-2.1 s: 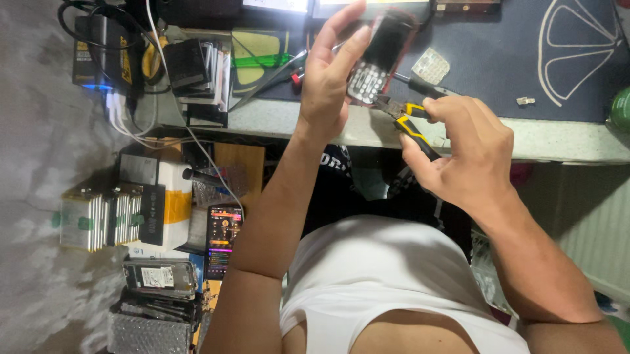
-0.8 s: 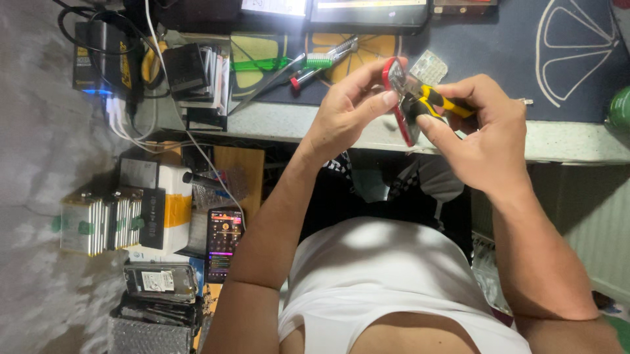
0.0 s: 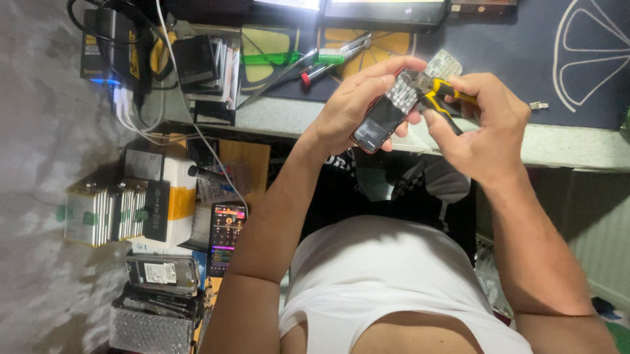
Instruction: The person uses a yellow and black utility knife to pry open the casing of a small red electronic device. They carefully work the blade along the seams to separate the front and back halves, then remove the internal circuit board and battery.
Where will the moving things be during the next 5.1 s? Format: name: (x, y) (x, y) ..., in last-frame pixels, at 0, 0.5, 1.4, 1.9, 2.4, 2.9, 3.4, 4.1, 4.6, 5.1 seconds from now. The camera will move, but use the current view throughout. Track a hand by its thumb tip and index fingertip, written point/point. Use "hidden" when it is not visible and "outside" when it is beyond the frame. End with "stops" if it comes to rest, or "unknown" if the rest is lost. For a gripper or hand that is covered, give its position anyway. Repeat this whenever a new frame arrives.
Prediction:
small red keypad phone: (388, 111) (383, 111) (380, 105) (392, 76) (405, 45) (381, 83) (385, 85) (387, 86) (389, 89) (409, 60)
yellow and black cutting pliers: (436, 93) (454, 88) (461, 95) (520, 61) (506, 65) (441, 97) (440, 94) (444, 93) (446, 98) (460, 85)
left hand: (388, 79)/(420, 64) (389, 80)/(403, 64) (397, 80)/(405, 81) outside (417, 49)/outside (382, 68)/(389, 31) (387, 68)/(396, 35) (389, 71)/(402, 38) (391, 72)/(402, 36) (421, 100)/(402, 30)
right hand: (427, 110)/(455, 89) (446, 106)/(471, 86) (455, 116)/(474, 123) (500, 83)/(520, 96) (489, 88)/(509, 100) (438, 116)/(468, 126) (442, 118)/(473, 120) (450, 118)/(475, 107) (443, 117)/(465, 82) (458, 101)/(484, 77)

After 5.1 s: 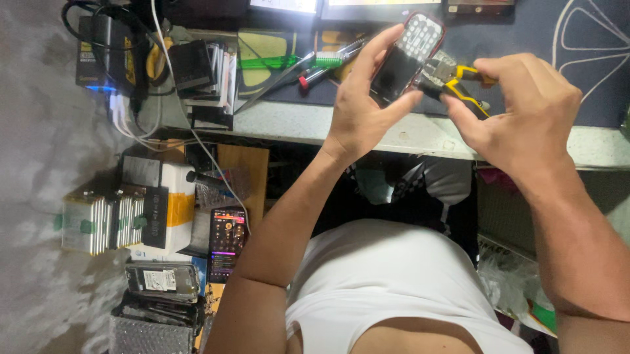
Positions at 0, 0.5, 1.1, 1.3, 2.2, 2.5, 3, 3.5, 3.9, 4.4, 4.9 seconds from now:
small red keypad phone: (407, 59) (412, 66) (401, 79) (399, 80) (396, 59) (396, 59) (395, 59) (395, 60) (395, 59) (395, 58) (396, 86)
yellow and black cutting pliers: (459, 83) (458, 101) (439, 108) (436, 107) (443, 103) (441, 102) (440, 101) (440, 101) (440, 101) (440, 104) (430, 113)
left hand: (420, 99)/(398, 29) (398, 86)/(381, 26) (382, 68)/(389, 25) (382, 64)/(391, 30) (389, 79)/(374, 29) (388, 78)/(375, 29) (388, 79)/(373, 32) (388, 78)/(373, 32) (388, 78)/(373, 30) (385, 75)/(373, 25) (382, 64)/(397, 27)
right hand: (457, 99)/(482, 74) (455, 115)/(479, 84) (429, 124)/(449, 93) (423, 122)/(445, 91) (430, 119)/(466, 132) (425, 121)/(463, 135) (423, 118)/(460, 134) (424, 119)/(463, 134) (423, 119)/(460, 136) (427, 125)/(462, 130) (426, 131)/(468, 128)

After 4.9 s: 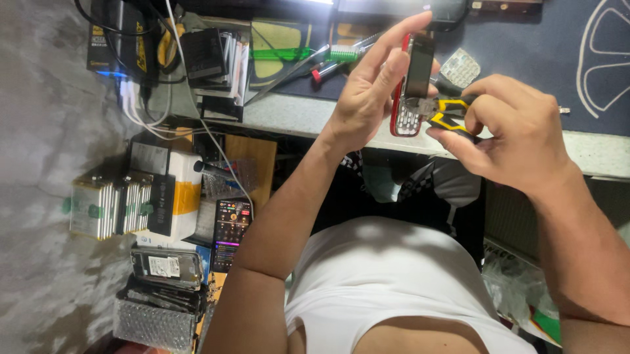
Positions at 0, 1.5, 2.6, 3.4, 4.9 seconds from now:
small red keypad phone: (412, 85) (402, 62) (408, 75) (402, 59) (400, 55)
yellow and black cutting pliers: (446, 114) (437, 108) (439, 114) (434, 112) (433, 111)
left hand: (399, 62)/(417, 24) (385, 61)/(379, 21) (388, 63)/(399, 21) (385, 63)/(376, 25) (390, 66)/(377, 29)
right hand: (440, 133)/(485, 131) (420, 127)/(455, 138) (427, 133)/(465, 134) (416, 130)/(450, 142) (415, 125)/(446, 141)

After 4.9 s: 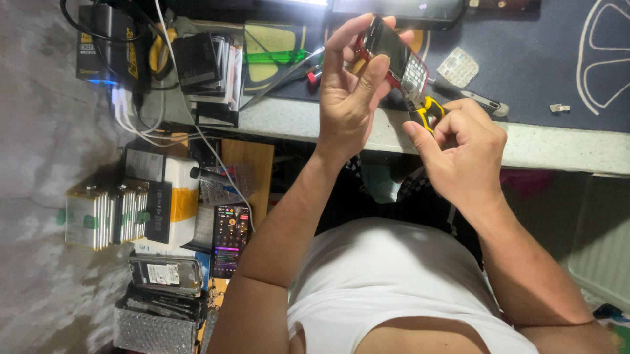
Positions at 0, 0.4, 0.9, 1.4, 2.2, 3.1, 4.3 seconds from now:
small red keypad phone: (394, 56) (393, 57) (394, 57) (398, 67) (393, 62) (393, 60) (414, 77)
yellow and black cutting pliers: (427, 112) (428, 111) (428, 111) (431, 114) (432, 109) (428, 113) (445, 111)
left hand: (383, 68)/(369, 30) (383, 68)/(369, 31) (382, 68)/(368, 29) (378, 62)/(378, 20) (373, 63)/(365, 24) (375, 64)/(367, 28) (388, 65)/(405, 25)
right hand: (409, 126)/(441, 142) (409, 127)/(441, 142) (409, 129)/(441, 142) (418, 134)/(453, 139) (417, 128)/(449, 141) (409, 131)/(443, 141) (434, 131)/(474, 124)

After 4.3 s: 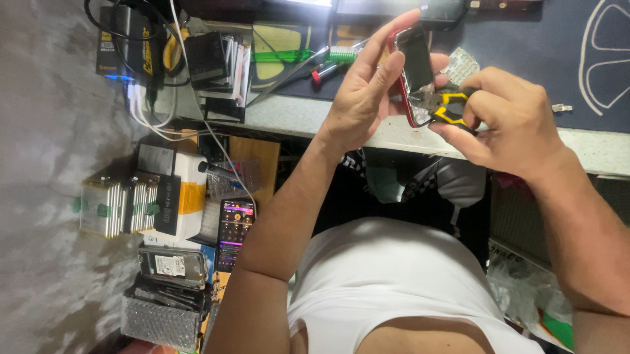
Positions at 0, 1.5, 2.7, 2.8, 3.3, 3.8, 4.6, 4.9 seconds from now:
small red keypad phone: (416, 75) (396, 54) (397, 53) (397, 53) (407, 74) (398, 59) (395, 55) (395, 54)
yellow and black cutting pliers: (448, 108) (434, 105) (432, 107) (432, 108) (438, 112) (436, 108) (427, 110) (427, 109)
left hand: (391, 63)/(408, 25) (376, 66)/(368, 22) (376, 64)/(368, 22) (376, 63)/(370, 21) (382, 59)/(399, 22) (378, 62)/(376, 18) (374, 65)/(368, 23) (374, 63)/(368, 22)
right hand: (437, 129)/(477, 121) (418, 126)/(451, 138) (413, 127)/(448, 137) (414, 129)/(448, 141) (425, 133)/(462, 128) (422, 129)/(461, 132) (409, 130)/(443, 142) (410, 130)/(441, 140)

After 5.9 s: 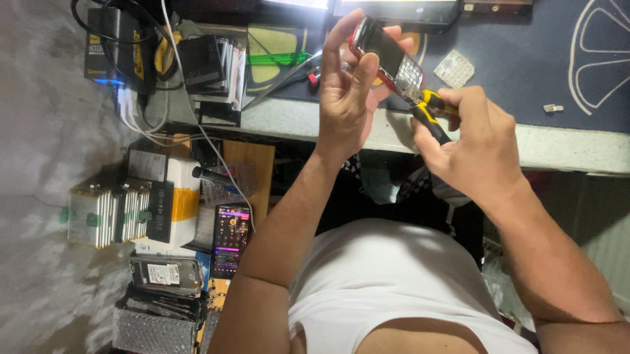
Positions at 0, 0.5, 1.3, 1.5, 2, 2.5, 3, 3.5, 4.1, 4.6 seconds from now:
small red keypad phone: (387, 55) (392, 66) (398, 69) (393, 62) (389, 54) stops
yellow and black cutting pliers: (428, 106) (432, 108) (441, 104) (438, 103) (430, 106) stops
left hand: (369, 65)/(358, 25) (371, 59)/(371, 21) (376, 61)/(379, 22) (368, 62)/(366, 22) (369, 61)/(360, 24) (368, 62)/(359, 25) (368, 62)/(360, 24) (369, 63)/(361, 24) stops
right hand: (415, 124)/(444, 95) (407, 127)/(438, 95) (424, 127)/(469, 117) (422, 124)/(462, 125) (420, 126)/(450, 131) (418, 125)/(450, 132) (417, 124)/(452, 131) (417, 127)/(452, 131) (413, 124)/(449, 129) (422, 129)/(450, 125)

